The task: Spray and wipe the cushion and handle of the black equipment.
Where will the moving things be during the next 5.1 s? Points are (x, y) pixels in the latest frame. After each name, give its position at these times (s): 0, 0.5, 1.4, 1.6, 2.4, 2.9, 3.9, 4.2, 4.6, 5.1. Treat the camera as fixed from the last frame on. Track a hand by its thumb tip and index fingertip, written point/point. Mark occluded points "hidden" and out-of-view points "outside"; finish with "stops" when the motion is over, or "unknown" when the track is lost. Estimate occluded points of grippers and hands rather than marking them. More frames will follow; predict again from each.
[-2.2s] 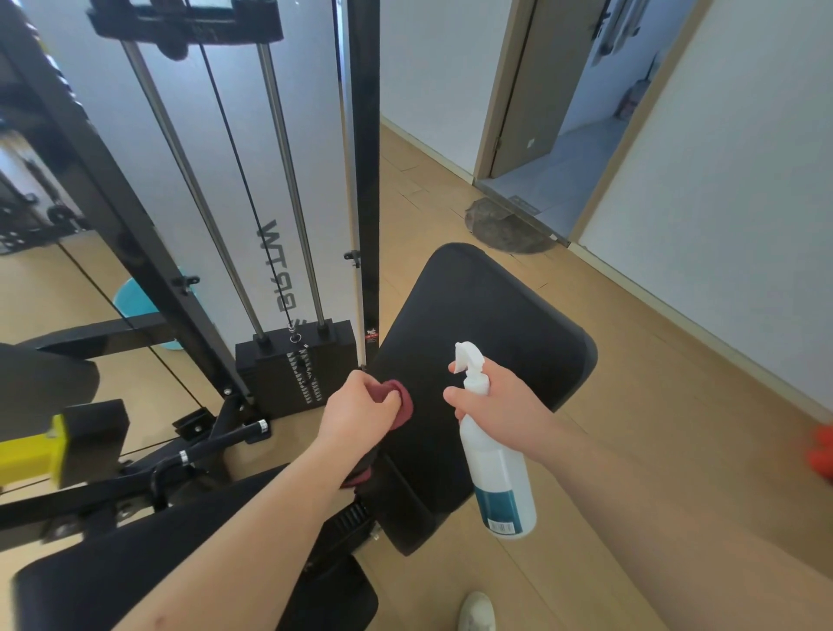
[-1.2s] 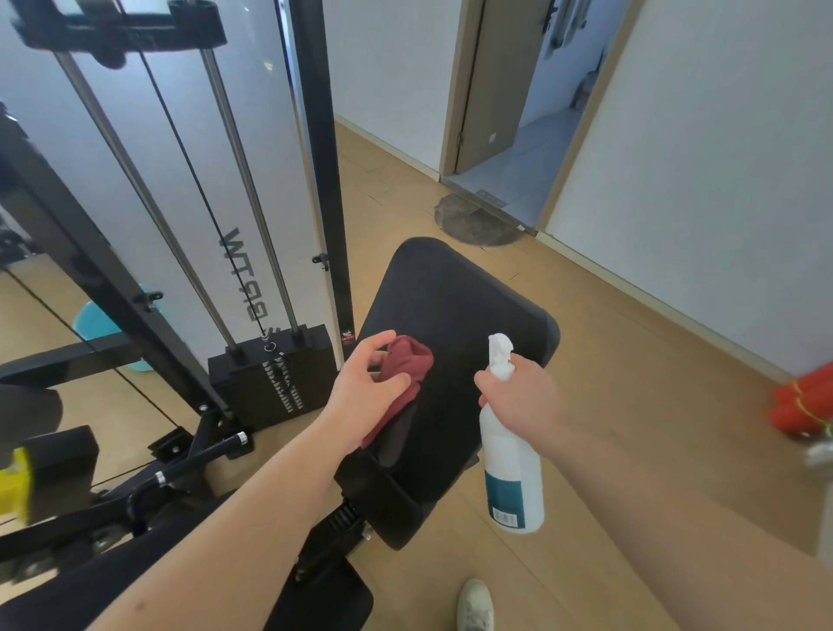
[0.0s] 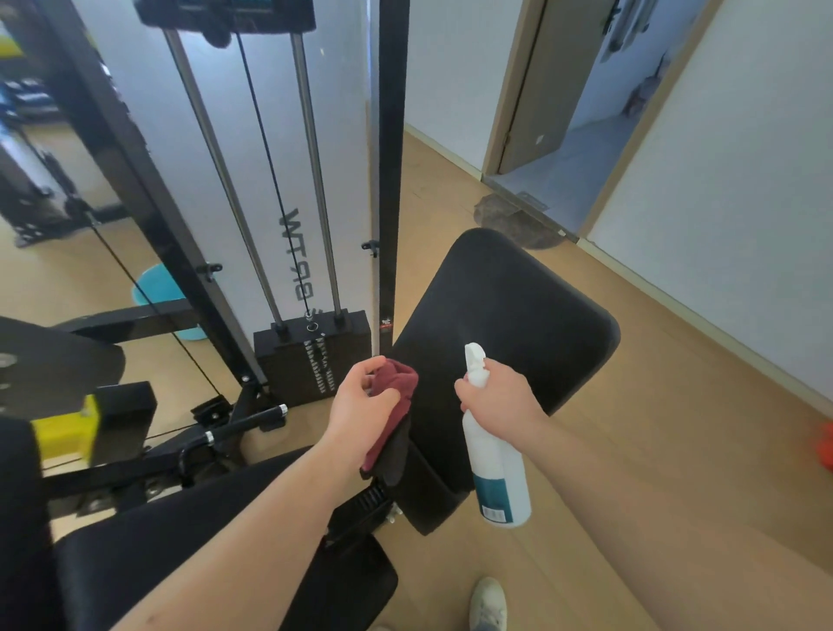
white spray bottle with teal label: (493, 453) (547, 482) (715, 417) (719, 412) (719, 393) (653, 338) (645, 317) (633, 317) (591, 296) (594, 292)
dark red cleaning cloth: (393, 406) (437, 393) (621, 298) (607, 305) (619, 299) (551, 253) (580, 264) (592, 283) (521, 244) (481, 275)
left hand: (396, 385)/(383, 355) (438, 373)/(434, 341) (595, 298)/(616, 283) (595, 312)/(594, 291) (640, 332)/(640, 323) (569, 270)/(559, 273) (605, 269)/(607, 291) (623, 310)/(615, 300) (531, 248)/(535, 248) (465, 218)/(470, 226)
right hand: (462, 377)/(471, 384) (522, 401)/(528, 411) (666, 342)/(670, 331) (667, 345)/(662, 334) (676, 339)/(656, 324) (612, 288)/(605, 276) (603, 280)/(590, 268) (585, 281)/(574, 272) (550, 262)/(538, 254) (554, 256)/(543, 247)

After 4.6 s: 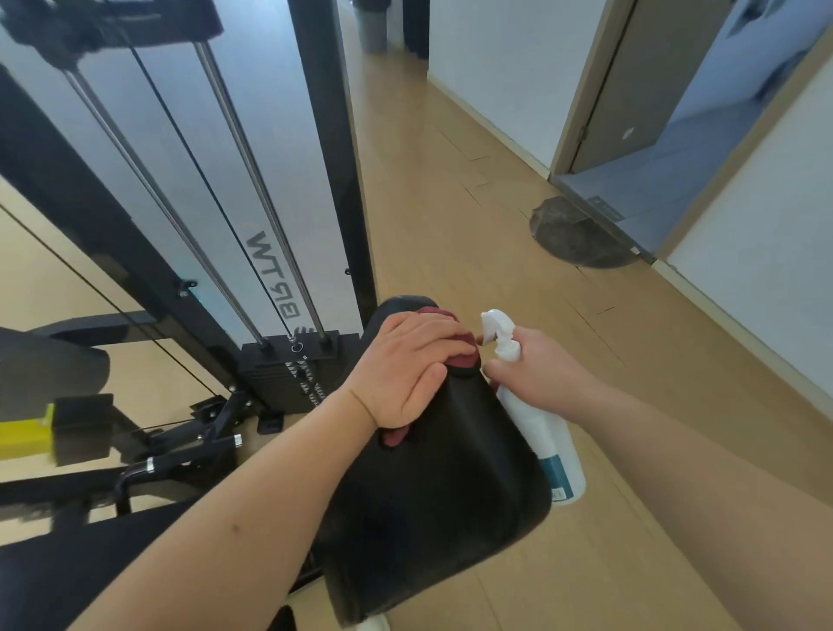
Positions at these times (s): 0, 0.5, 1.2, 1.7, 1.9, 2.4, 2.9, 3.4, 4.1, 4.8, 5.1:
white spray bottle with teal label: (539, 427) (539, 427) (582, 479) (567, 463) (559, 455) (590, 501) (637, 532) (612, 568) outside outside outside
dark red cleaning cloth: (440, 341) (402, 363) (456, 474) (448, 446) (421, 394) (436, 426) (482, 515) (416, 446) (403, 476) (440, 555) (414, 531)
left hand: (444, 355)/(468, 344) (382, 288)/(403, 293) (486, 521)/(472, 455) (492, 473)/(470, 406) (448, 382)/(424, 330) (445, 424)/(423, 375) (473, 509)/(447, 449) (407, 423)/(391, 380) (394, 472)/(396, 452) (458, 525)/(457, 467) (489, 540)/(456, 454)
right hand: (489, 365)/(478, 349) (491, 361)/(482, 343) (522, 403)/(508, 381) (506, 389)/(498, 366) (503, 383)/(494, 359) (531, 425)/(519, 398) (545, 462)/(530, 449) (507, 475)/(482, 452) (539, 595)/(520, 555) outside (474, 605)/(481, 584)

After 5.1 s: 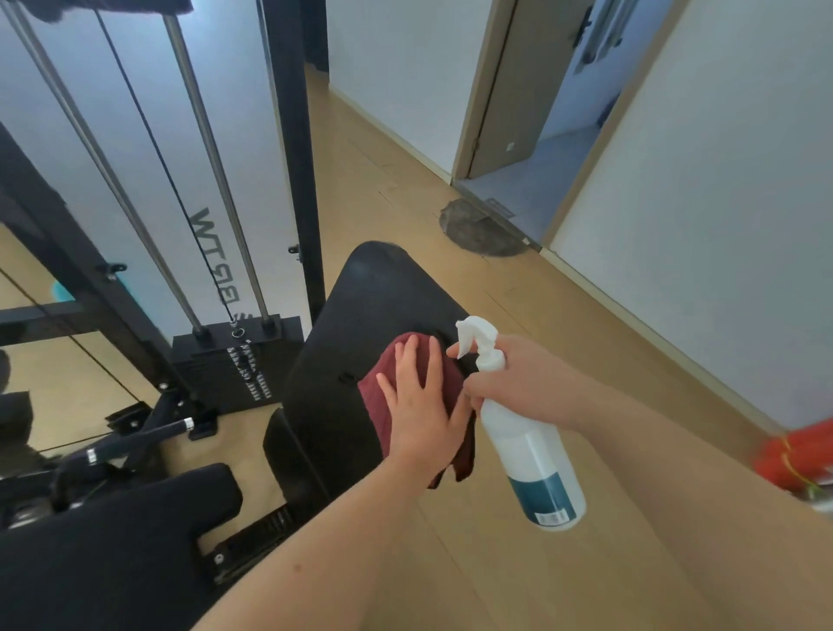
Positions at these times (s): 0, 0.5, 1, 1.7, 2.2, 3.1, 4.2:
white spray bottle with teal label: (527, 446) (455, 394) (454, 402) (446, 403) (427, 387) (580, 504) (588, 577)
dark red cleaning cloth: (410, 394) (368, 347) (380, 379) (374, 361) (348, 321) (421, 425) (409, 417)
left hand: (467, 381)/(433, 338) (409, 320)/(384, 274) (431, 359)/(406, 316) (420, 337)/(394, 299) (369, 280)/(349, 250) (471, 412)/(450, 369) (457, 435)/(441, 377)
right hand: (471, 390)/(472, 383) (413, 339)/(399, 322) (413, 340)/(406, 326) (411, 338)/(402, 328) (392, 325)/(385, 311) (537, 433)/(513, 402) (550, 494)/(526, 459)

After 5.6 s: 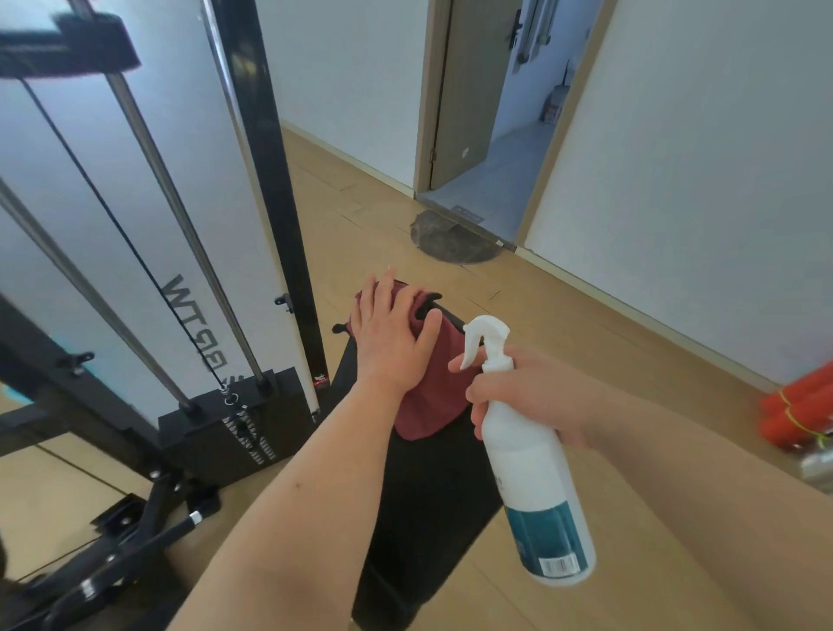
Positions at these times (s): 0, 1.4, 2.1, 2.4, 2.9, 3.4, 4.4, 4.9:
white spray bottle with teal label: (527, 468) (494, 487) (560, 598) outside outside outside outside (450, 565)
dark red cleaning cloth: (416, 362) (387, 368) (433, 488) (413, 581) outside (298, 605) (363, 536) (367, 468)
left hand: (430, 308)/(420, 291) (388, 322)/(364, 297) (421, 436)/(409, 402) (380, 521)/(389, 521) (284, 588)/(296, 576) (263, 541)/(283, 539) (341, 514)/(342, 504) (391, 493)/(394, 455)
right hand: (470, 397)/(452, 373) (440, 414)/(428, 393) (494, 517)/(480, 502) (504, 598)/(489, 560) outside/(453, 626) (373, 583)/(384, 585) (409, 559)/(425, 564) (391, 492)/(402, 492)

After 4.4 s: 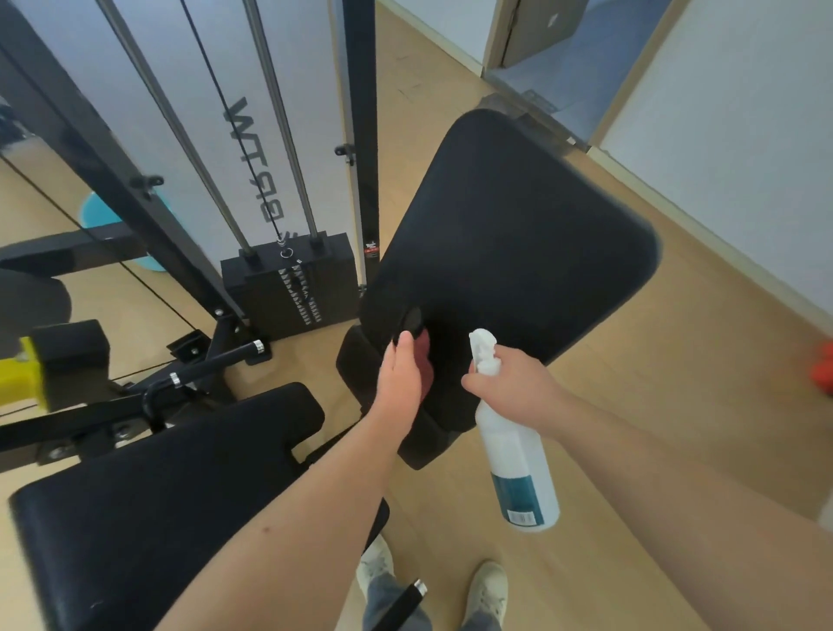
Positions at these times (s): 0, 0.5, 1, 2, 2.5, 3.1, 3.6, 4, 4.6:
white spray bottle with teal label: (512, 451) (511, 377) (483, 302) (468, 299) (467, 302) (528, 402) (598, 477) (619, 533) (586, 465)
dark red cleaning cloth: (420, 358) (428, 303) (402, 326) (370, 272) (366, 286) (431, 379) (427, 377) (459, 438) (472, 393)
left hand: (404, 334)/(401, 331) (449, 329)/(456, 295) (430, 337)/(408, 303) (370, 267)/(378, 268) (384, 277)/(372, 254) (473, 381)/(442, 346) (449, 374)/(429, 346) (437, 452)/(443, 416) (505, 401)/(452, 371)
right hand: (467, 374)/(481, 381) (459, 311)/(471, 311) (417, 255)/(425, 253) (409, 254)/(419, 256) (408, 256)/(418, 255) (459, 346)/(454, 342) (534, 414)/(516, 400) (533, 471)/(543, 470) (519, 401)/(520, 396)

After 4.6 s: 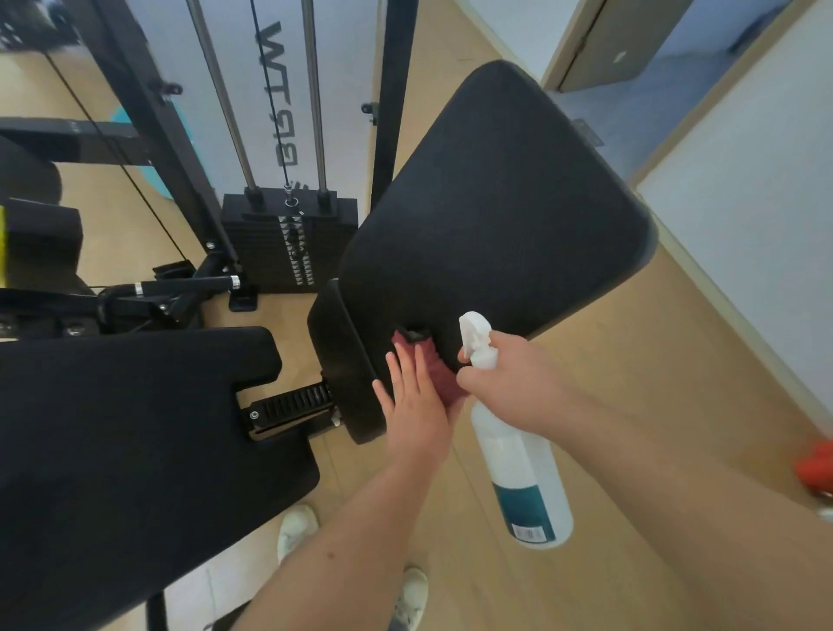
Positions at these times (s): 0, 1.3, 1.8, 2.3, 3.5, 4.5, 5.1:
white spray bottle with teal label: (515, 454) (467, 440) (423, 358) (395, 299) (409, 349) (494, 404) (504, 389)
dark red cleaning cloth: (427, 367) (398, 384) (359, 299) (379, 219) (363, 301) (412, 231) (441, 290)
left hand: (459, 384)/(412, 339) (423, 398)/(376, 346) (369, 324)/(362, 276) (371, 209)/(377, 205) (396, 310)/(355, 275) (427, 218)/(405, 191) (471, 309)/(458, 261)
right hand: (463, 371)/(466, 367) (427, 372)/(422, 362) (379, 303)/(385, 302) (364, 249)/(369, 242) (374, 292)/(380, 286) (454, 324)/(464, 316) (467, 309)/(472, 306)

